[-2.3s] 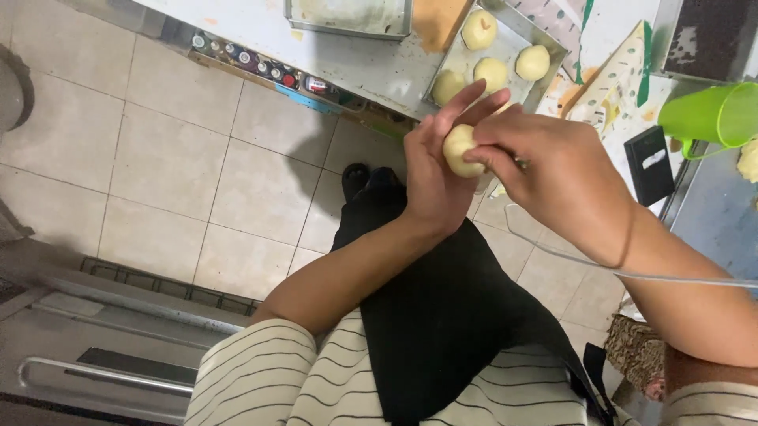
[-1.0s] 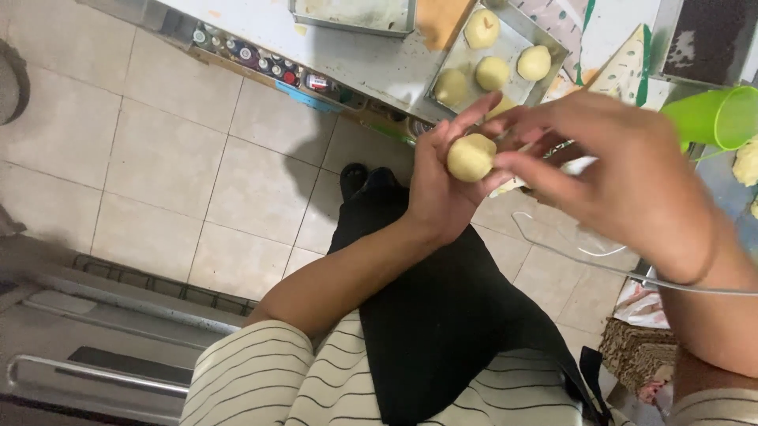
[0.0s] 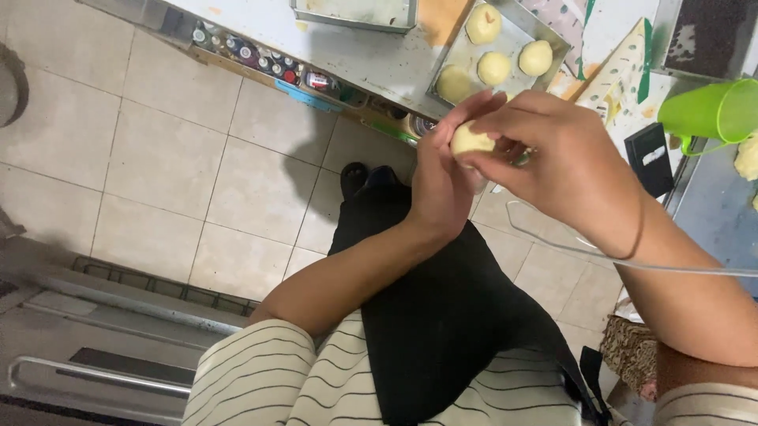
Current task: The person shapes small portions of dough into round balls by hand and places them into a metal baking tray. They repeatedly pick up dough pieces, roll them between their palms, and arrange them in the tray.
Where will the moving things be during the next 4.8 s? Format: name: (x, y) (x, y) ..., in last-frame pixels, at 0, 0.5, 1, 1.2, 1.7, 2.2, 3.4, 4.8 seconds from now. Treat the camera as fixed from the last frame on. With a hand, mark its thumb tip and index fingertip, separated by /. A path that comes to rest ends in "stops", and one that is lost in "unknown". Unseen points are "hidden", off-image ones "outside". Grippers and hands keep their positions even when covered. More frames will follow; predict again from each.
left hand: (444, 121)/(490, 95) (447, 123)/(492, 98) (445, 122)/(494, 95) (477, 123)/(499, 92) (463, 128)/(485, 86) (434, 105)/(478, 76) (439, 105)/(484, 76) (460, 101)/(497, 85)
right hand: (473, 159)/(486, 151) (480, 180)/(462, 137) (490, 149)/(482, 156) (510, 141)/(486, 145) (480, 135)/(484, 140) (478, 132)/(474, 126) (489, 163)/(473, 121) (538, 131)/(491, 138)

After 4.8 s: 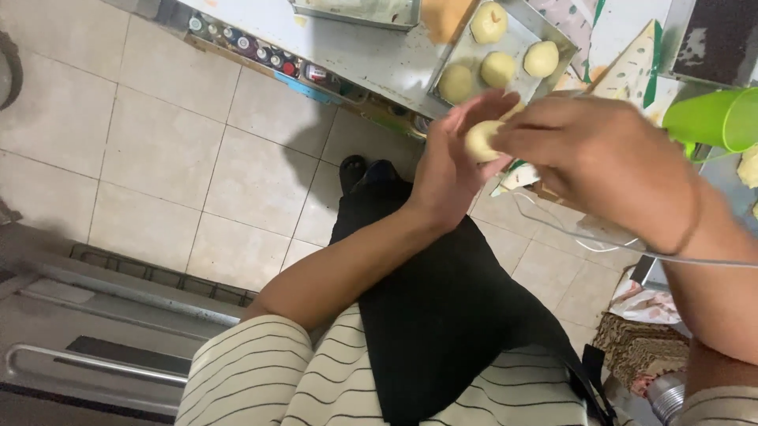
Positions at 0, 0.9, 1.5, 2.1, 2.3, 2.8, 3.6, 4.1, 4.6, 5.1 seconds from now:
round dough ball: (484, 141) (468, 147) (462, 128) (476, 123) (495, 138) (502, 106) (502, 84) (479, 109) (482, 102) (482, 102)
left hand: (466, 107)/(505, 92) (441, 119)/(495, 103) (447, 111)/(488, 93) (486, 118)/(508, 90) (513, 152)/(527, 101) (490, 102)/(486, 92) (471, 81)/(474, 61) (462, 98)/(477, 84) (453, 106)/(469, 94) (441, 115)/(456, 103)
right hand: (544, 143)/(496, 148) (494, 157)/(473, 149) (478, 135)/(478, 162) (537, 125)/(506, 94) (512, 126)/(505, 103) (524, 95)/(521, 74) (492, 103)/(477, 69) (491, 124)/(453, 91) (498, 101)/(475, 78) (495, 87)/(477, 81)

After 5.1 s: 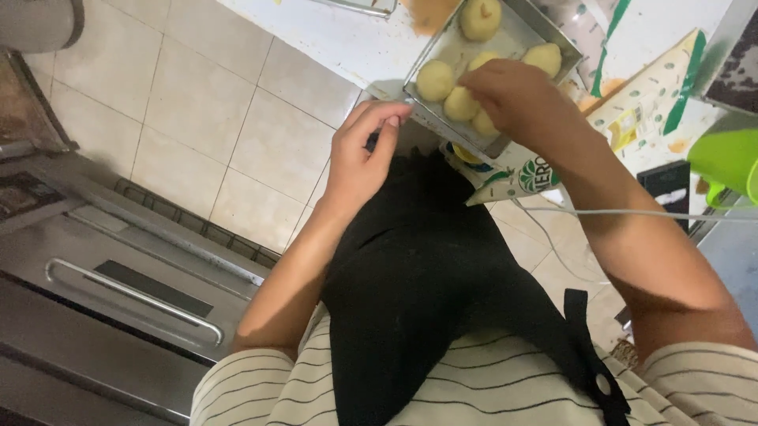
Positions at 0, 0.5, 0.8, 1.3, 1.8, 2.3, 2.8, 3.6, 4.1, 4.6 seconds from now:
left hand: (393, 119)/(411, 110) (374, 141)/(389, 125) (459, 119)/(487, 90) (458, 111)/(463, 105) (464, 109)/(470, 90) (434, 83)/(442, 85) (619, 297)/(702, 299) (734, 309)/(757, 312) outside (724, 326)/(750, 329)
right hand: (481, 92)/(462, 82) (725, 204)/(719, 214) (604, 252)/(612, 237) (593, 254)/(602, 240) (581, 258)/(587, 244) (658, 335)/(647, 319) outside/(753, 259) outside outside outside

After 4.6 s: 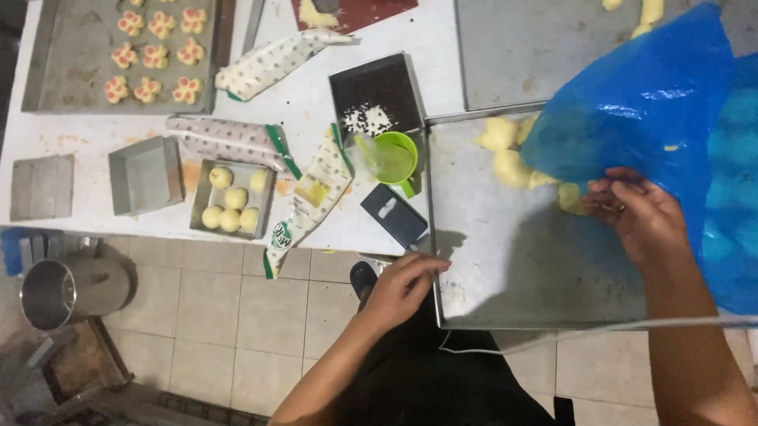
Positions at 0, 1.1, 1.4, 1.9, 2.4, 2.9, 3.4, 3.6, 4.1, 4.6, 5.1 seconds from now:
blue plastic sheet: (651, 136) (627, 156) stops
left hand: (426, 275)/(446, 268) (245, 248)/(234, 224) (239, 249)/(230, 224) (240, 249)/(236, 226) (248, 275)/(240, 252) (245, 289)/(252, 275) (229, 250)/(211, 205) (228, 238)/(210, 204) (232, 243)/(222, 206) (227, 244)/(214, 216) (231, 272)/(241, 254)
right hand: (617, 188)/(611, 178) (580, 213)/(573, 205) (551, 222)/(547, 216) (551, 227)/(543, 225) (542, 229)/(539, 217) (325, 325)/(320, 314) (263, 229)/(260, 208) (264, 225)/(262, 203) (262, 238)/(279, 231) (250, 227)/(263, 215) (255, 288)/(261, 270)

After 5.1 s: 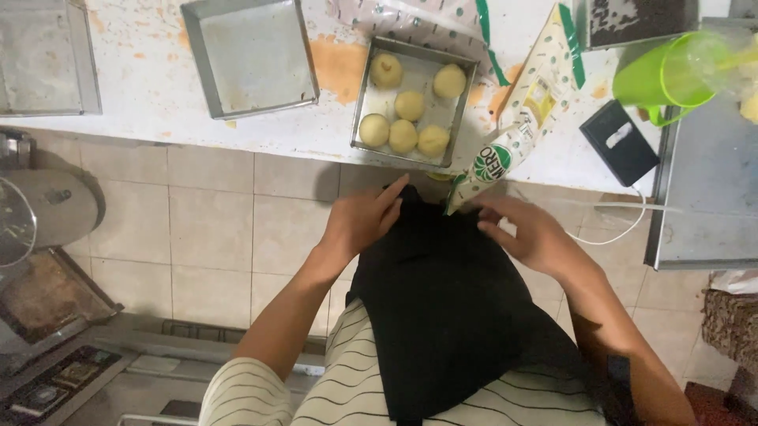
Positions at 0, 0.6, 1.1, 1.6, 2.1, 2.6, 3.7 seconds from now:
left hand: (396, 203)/(406, 181) (412, 154)/(392, 174) (500, 214)/(483, 199) (433, 199)/(416, 159) (488, 207)/(458, 187) (455, 191)/(453, 157) (671, 281)/(706, 296)
right hand: (481, 229)/(472, 205) (663, 250)/(639, 235) (741, 237)/(709, 223) (747, 218)/(724, 204) (724, 220)/(698, 210) (706, 218)/(688, 204) outside

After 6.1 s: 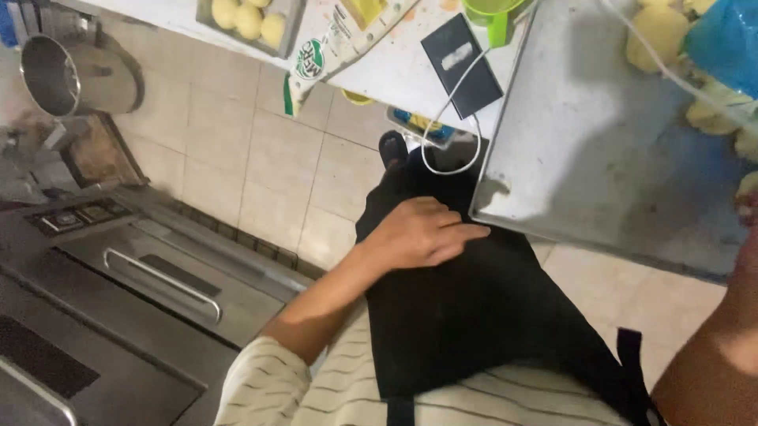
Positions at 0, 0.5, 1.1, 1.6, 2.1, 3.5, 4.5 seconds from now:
blue plastic sheet: (728, 47) (728, 47) hidden hidden hidden outside outside
left hand: (466, 240)/(484, 229) (444, 238)/(461, 232) (363, 205)/(379, 200) (299, 172)/(309, 164) (291, 170)/(304, 162) (450, 223)/(478, 230) (471, 233)/(495, 235)
right hand: (755, 183)/(753, 181) (693, 206)/(696, 197) (653, 214)/(656, 210) (593, 226)/(599, 224) (580, 218)/(582, 214) (754, 217)/outside (742, 209)/outside

